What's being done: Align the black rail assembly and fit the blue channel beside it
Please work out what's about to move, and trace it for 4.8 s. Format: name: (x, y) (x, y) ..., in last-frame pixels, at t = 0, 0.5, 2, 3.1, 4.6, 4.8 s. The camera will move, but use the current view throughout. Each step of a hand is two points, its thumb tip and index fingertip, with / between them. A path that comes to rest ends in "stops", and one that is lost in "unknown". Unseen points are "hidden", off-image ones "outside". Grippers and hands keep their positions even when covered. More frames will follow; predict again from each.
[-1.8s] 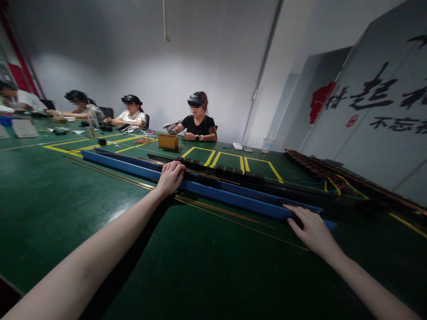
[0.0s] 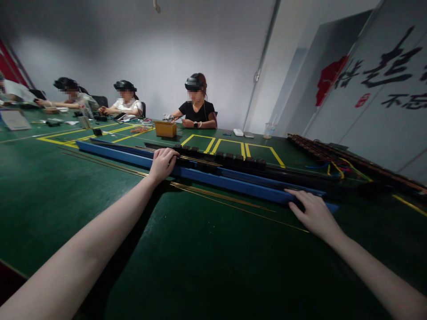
thin brass rod: (240, 209) (240, 209) (240, 209) (221, 220) (254, 174) (268, 173)
left hand: (176, 157)/(179, 156) (173, 156)/(176, 156) (161, 171)/(165, 165) (168, 208)/(166, 209) (197, 145)/(203, 148) (211, 149)/(217, 152)
right hand: (289, 202)/(284, 191) (289, 202)/(284, 191) (281, 212)/(272, 203) (269, 223)/(262, 215) (295, 196)/(293, 196) (310, 195)/(308, 190)

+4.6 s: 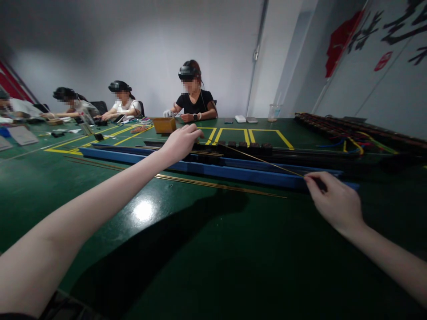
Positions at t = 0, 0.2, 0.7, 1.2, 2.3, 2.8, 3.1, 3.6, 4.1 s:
thin brass rod: (259, 160) (275, 156) (286, 164) (292, 164) (299, 165) (294, 166) (284, 165) (274, 161) (259, 159)
left hand: (195, 136)/(202, 139) (211, 139)/(217, 142) (217, 149)/(218, 150) (209, 148)/(212, 149) (218, 153)/(221, 155) (218, 153)/(220, 155) (216, 155)/(220, 156) (211, 158)/(216, 153) (205, 159)/(207, 150)
right hand: (307, 179)/(306, 179) (325, 176)/(322, 170) (323, 176)/(321, 170) (330, 175)/(328, 169) (322, 176)/(321, 167) (317, 177)/(315, 168) (305, 180)/(301, 167) (288, 168)/(287, 162) (263, 157)/(270, 163)

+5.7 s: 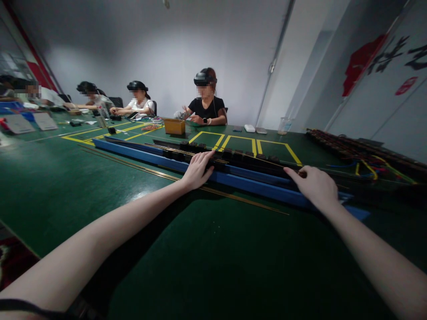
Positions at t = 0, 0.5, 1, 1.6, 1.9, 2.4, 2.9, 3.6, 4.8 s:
thin brass rod: (270, 162) (269, 164) (270, 163) (270, 167) (273, 167) (271, 170) (272, 170) (274, 171) (277, 170)
left hand: (213, 166)/(216, 152) (209, 165)/(209, 142) (215, 170)/(216, 147) (221, 173)/(227, 159) (221, 173)/(227, 160) (221, 172)/(227, 159) (221, 171)/(227, 159) (221, 170)/(225, 158) (218, 169)/(226, 159)

